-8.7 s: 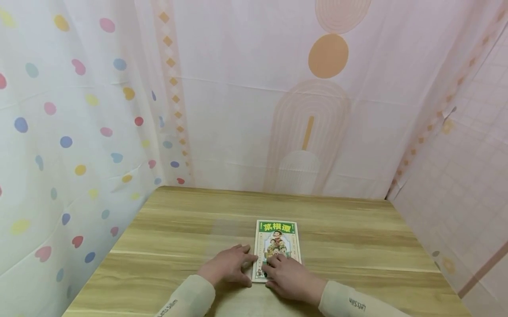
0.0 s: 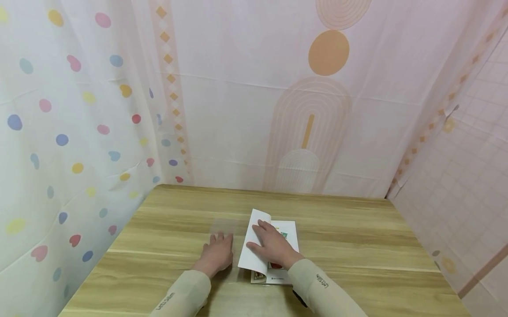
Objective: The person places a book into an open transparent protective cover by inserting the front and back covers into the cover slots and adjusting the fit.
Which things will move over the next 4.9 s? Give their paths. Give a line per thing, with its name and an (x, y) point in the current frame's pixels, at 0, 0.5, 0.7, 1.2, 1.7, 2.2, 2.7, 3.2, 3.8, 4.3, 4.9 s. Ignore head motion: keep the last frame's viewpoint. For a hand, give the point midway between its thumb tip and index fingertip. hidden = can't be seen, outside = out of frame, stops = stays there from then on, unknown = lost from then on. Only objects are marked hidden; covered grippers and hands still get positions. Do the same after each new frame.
transparent plastic book cover: (236, 249) (236, 249) (236, 249) (235, 250) (233, 249) (232, 249) (230, 248) (229, 248) (228, 247) (227, 246) (224, 246)

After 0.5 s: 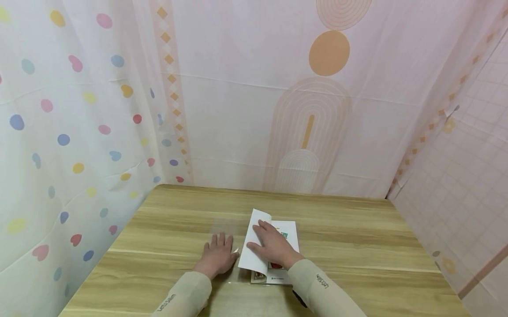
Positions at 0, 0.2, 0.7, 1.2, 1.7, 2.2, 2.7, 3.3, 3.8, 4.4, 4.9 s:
transparent plastic book cover: (236, 249) (236, 249) (235, 250) (233, 249) (232, 249) (231, 248) (229, 248) stops
right hand: (239, 233) (239, 233) (239, 234) (235, 238) (231, 240) (229, 243) (230, 239) (233, 242) (234, 248) (230, 249) (239, 249)

